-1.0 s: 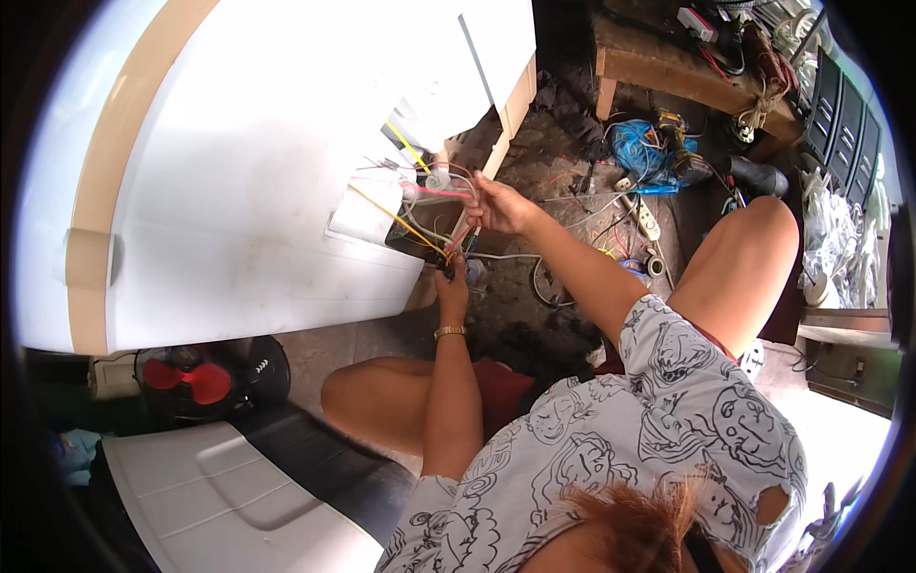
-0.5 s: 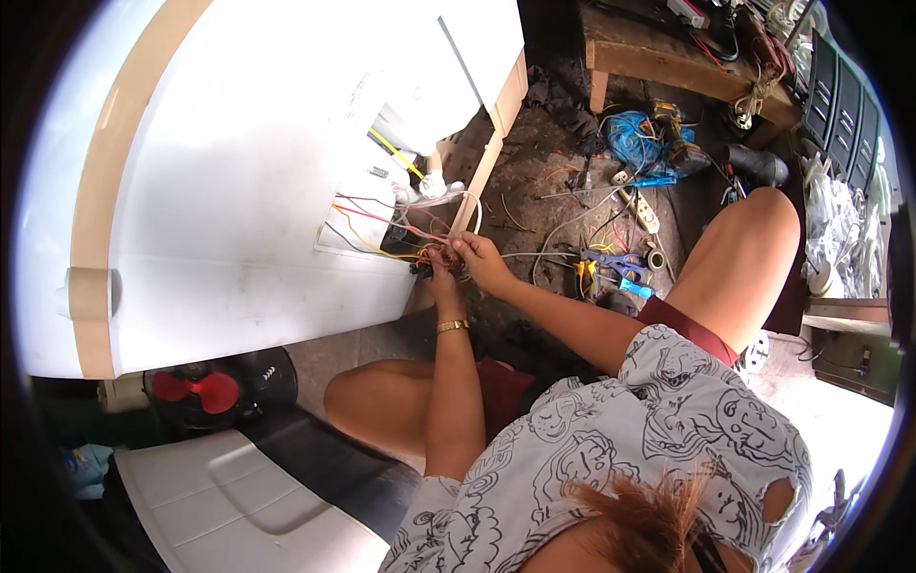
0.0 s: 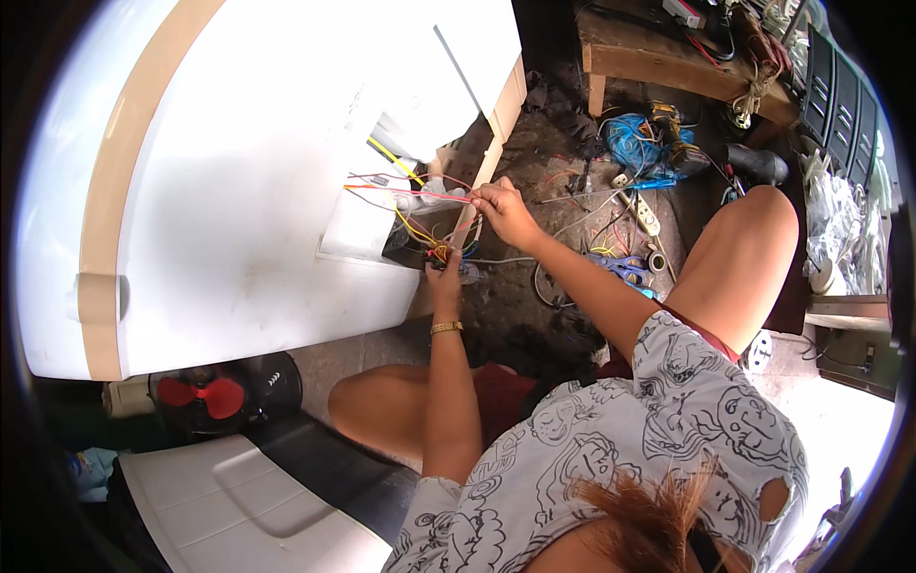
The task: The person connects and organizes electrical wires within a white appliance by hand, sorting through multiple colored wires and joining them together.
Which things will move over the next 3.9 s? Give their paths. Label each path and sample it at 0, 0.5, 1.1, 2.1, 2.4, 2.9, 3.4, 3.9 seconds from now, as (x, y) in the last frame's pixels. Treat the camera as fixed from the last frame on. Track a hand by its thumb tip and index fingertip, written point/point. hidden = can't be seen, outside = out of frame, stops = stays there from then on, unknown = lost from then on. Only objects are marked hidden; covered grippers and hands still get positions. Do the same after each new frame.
bundle of colored electrical wires: (426, 223) (410, 226) (407, 226) (411, 217) (419, 228) (415, 232) (410, 231) (407, 232)
left hand: (455, 248)/(446, 243) (442, 224)/(429, 224) (444, 235)/(416, 226) (446, 236)/(444, 229) (443, 245)/(443, 246) (442, 247)/(441, 246) (444, 245)/(443, 241) (437, 246)/(436, 239)
right hand: (474, 200)/(474, 200) (451, 246)/(446, 237) (444, 256)/(443, 226) (419, 245)/(409, 207) (439, 186)/(434, 190) (431, 231)/(428, 224) (406, 229)/(408, 222) (417, 233)/(417, 230)

